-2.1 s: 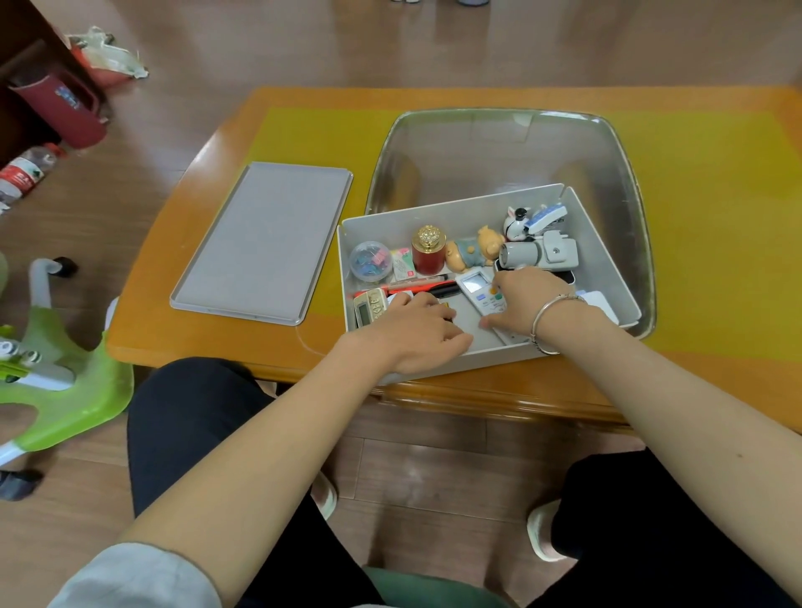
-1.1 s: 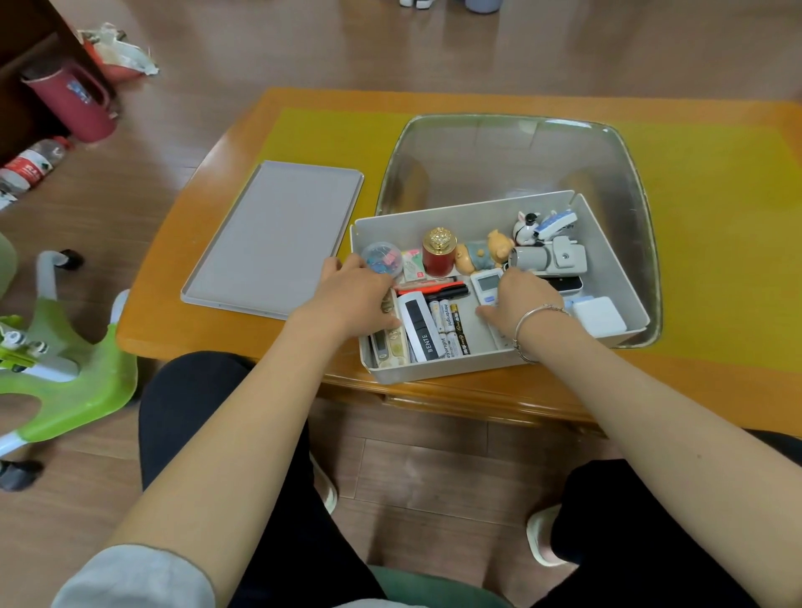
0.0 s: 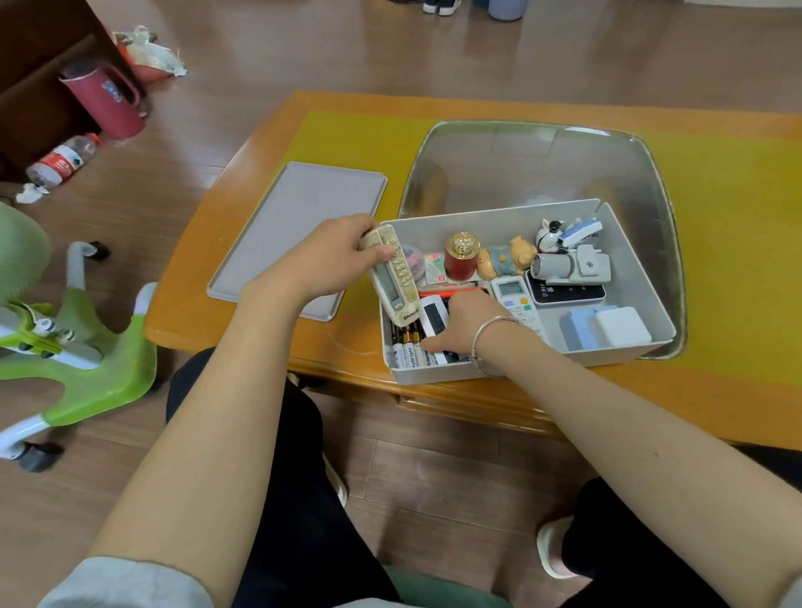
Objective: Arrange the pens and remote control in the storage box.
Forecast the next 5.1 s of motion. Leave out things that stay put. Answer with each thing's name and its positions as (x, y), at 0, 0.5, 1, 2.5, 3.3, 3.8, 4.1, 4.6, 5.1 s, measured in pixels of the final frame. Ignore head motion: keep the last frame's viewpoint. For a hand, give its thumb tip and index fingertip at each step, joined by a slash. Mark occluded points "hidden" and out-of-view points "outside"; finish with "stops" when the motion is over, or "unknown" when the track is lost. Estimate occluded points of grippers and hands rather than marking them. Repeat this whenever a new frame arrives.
gray storage box: (520, 291) (520, 291) (520, 291) (520, 291) (520, 291) (520, 291) (515, 291) (490, 288) (486, 287)
beige remote control: (393, 275) (399, 260) (470, 278) (478, 311) (502, 321) (468, 313) stops
black and gray stapler: (436, 326) (474, 316) (533, 264) (524, 259) (536, 287) (541, 287) (549, 271) (525, 280) (525, 269)
left hand: (392, 243)/(385, 241) (385, 220)/(384, 221) (450, 249)/(455, 241) (467, 300)/(456, 319) (483, 313)/(474, 310) (409, 286)/(383, 240) (387, 319)/(374, 290) (362, 272)/(357, 240) (512, 261)/(507, 253)
right hand: (419, 343)/(450, 332) (454, 315)/(488, 331) (516, 279)/(519, 280) (509, 278)/(508, 279) (540, 309)/(541, 315) (539, 304)/(542, 309) (541, 281)/(544, 291) (522, 303)/(522, 277) (514, 298)/(514, 257)

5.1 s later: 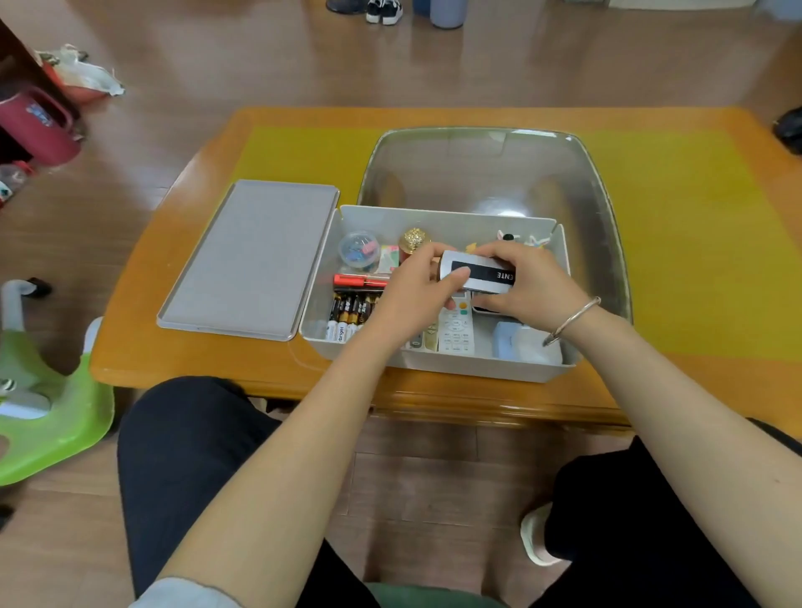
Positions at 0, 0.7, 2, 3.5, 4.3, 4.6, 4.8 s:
black and gray stapler: (477, 272) (435, 283) (373, 253) (337, 261) (335, 261) (332, 261) (323, 259)
gray and white cylindrical gadget: hidden (499, 285) (419, 261) (375, 266) (376, 267) (375, 266) (367, 258)
small blue patterned stapler: hidden hidden (525, 261) (487, 331) (480, 341) stops
left hand: (464, 266)/(458, 258) (422, 272)/(415, 268) (415, 261)/(385, 252) (378, 264)/(350, 254) (379, 264)/(350, 256) (376, 262)/(348, 252) (368, 257)/(339, 249)
right hand: (470, 300)/(466, 261) (500, 300)/(508, 278) (490, 259)/(499, 237) (499, 310)/(471, 315) (472, 352)/(473, 331) (468, 351)/(471, 333) (460, 339)/(465, 316)

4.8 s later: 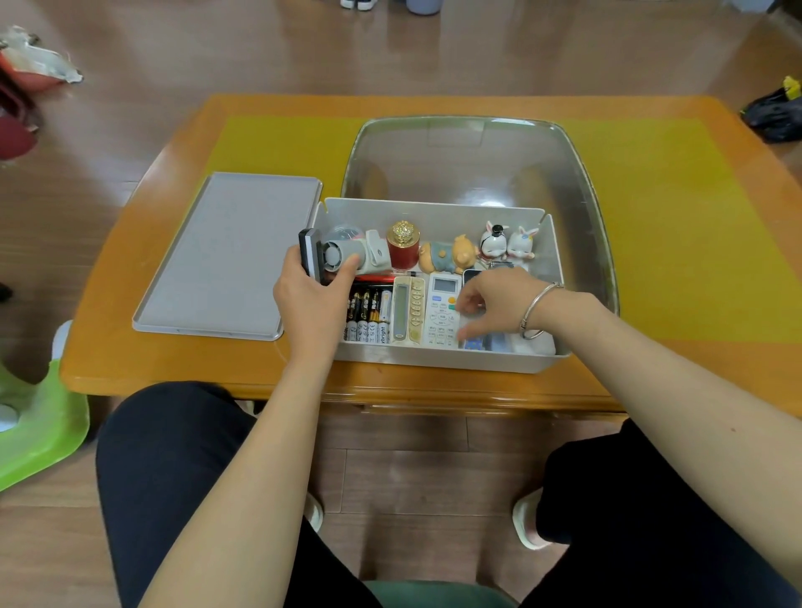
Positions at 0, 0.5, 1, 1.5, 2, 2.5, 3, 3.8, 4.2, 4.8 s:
black and gray stapler: (309, 255) (302, 254) (304, 256) (394, 261) (431, 260) (441, 260) (421, 250) (425, 269) (476, 264) (519, 297)
gray and white cylindrical gadget: (357, 253) (354, 252) (358, 253) (445, 270) (474, 270) (480, 268) (498, 260) (497, 281) (507, 284) (507, 284)
left hand: (357, 252)/(326, 244) (352, 250)/(320, 241) (354, 250)/(322, 238) (422, 274)/(403, 247) (449, 266)/(436, 251) (447, 279)/(442, 239) (426, 239)/(428, 244) (400, 246)/(403, 239) (429, 260)/(431, 249) (476, 323)/(478, 318)
right hand: (452, 333)/(455, 310) (429, 308)/(392, 276) (452, 296)/(410, 272) (448, 293)/(435, 251) (469, 301)/(468, 257) (480, 299)/(473, 267) (494, 287)/(504, 253) (504, 296)/(494, 264) (479, 268)/(476, 258) (506, 292)/(509, 286)

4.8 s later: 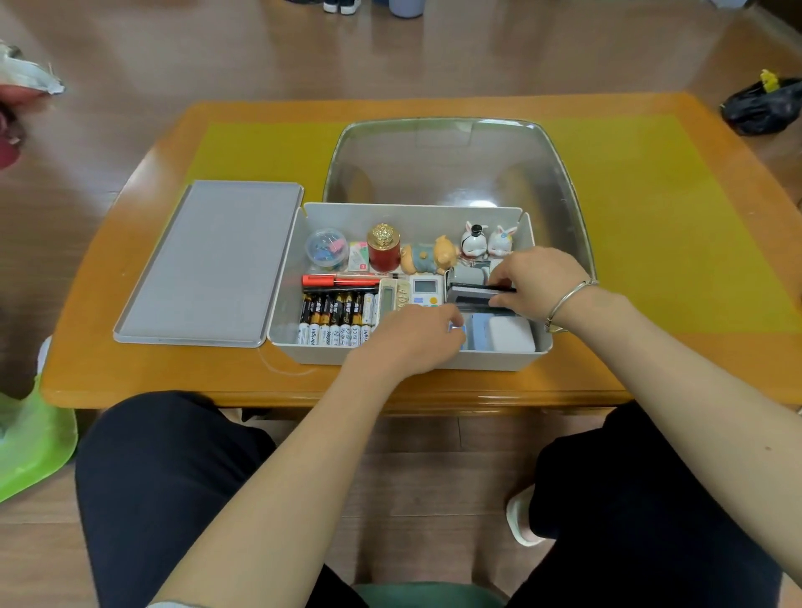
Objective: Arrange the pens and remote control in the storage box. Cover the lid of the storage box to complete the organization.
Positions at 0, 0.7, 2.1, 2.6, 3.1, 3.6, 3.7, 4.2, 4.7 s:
gray box lid: (213, 261) (213, 261) (192, 264) (274, 176) (398, 155) (391, 162) (393, 162) (410, 212) (416, 273)
black and gray stapler: (481, 296) (480, 307) (479, 319) (479, 319) (479, 319) (479, 319) (479, 319) hidden hidden
left hand: (456, 323)/(459, 318) (439, 307)/(445, 293) (223, 315)/(227, 297) (156, 214)/(183, 199) (247, 138)/(241, 130) (240, 172)/(244, 173) (235, 188)/(248, 201) (260, 199)/(261, 211) (279, 264)/(279, 266)
right hand: (486, 291)/(489, 285) (499, 288)/(494, 290) (468, 292)/(480, 265) (496, 269)/(501, 238) (485, 189)/(492, 158) (509, 158)/(518, 130) (512, 152)/(524, 125) (526, 230)/(551, 218) (529, 274)/(550, 279)

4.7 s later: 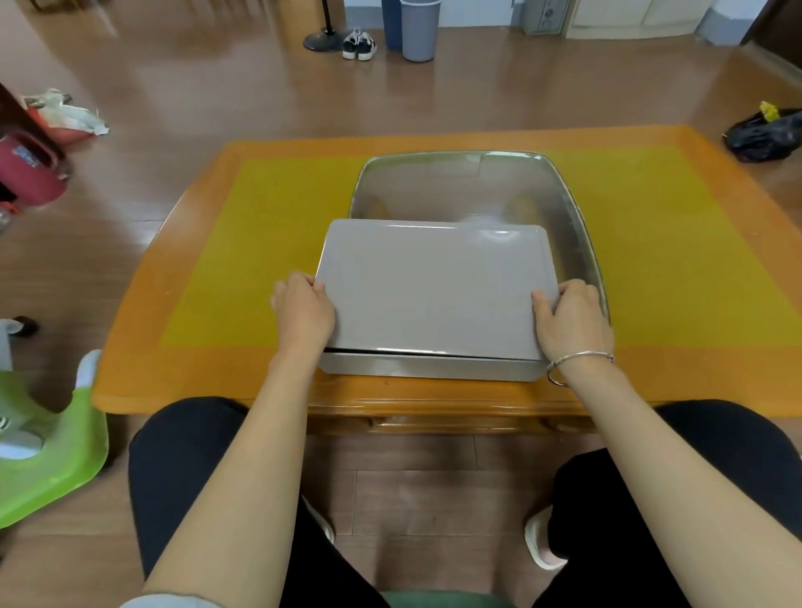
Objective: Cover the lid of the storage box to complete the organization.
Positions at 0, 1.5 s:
gray storage box: (435, 361) (452, 303)
gray box lid: (436, 288) (452, 244)
left hand: (312, 282)/(311, 284) (354, 238)/(341, 226)
right hand: (541, 290)/(560, 295) (543, 246)/(562, 230)

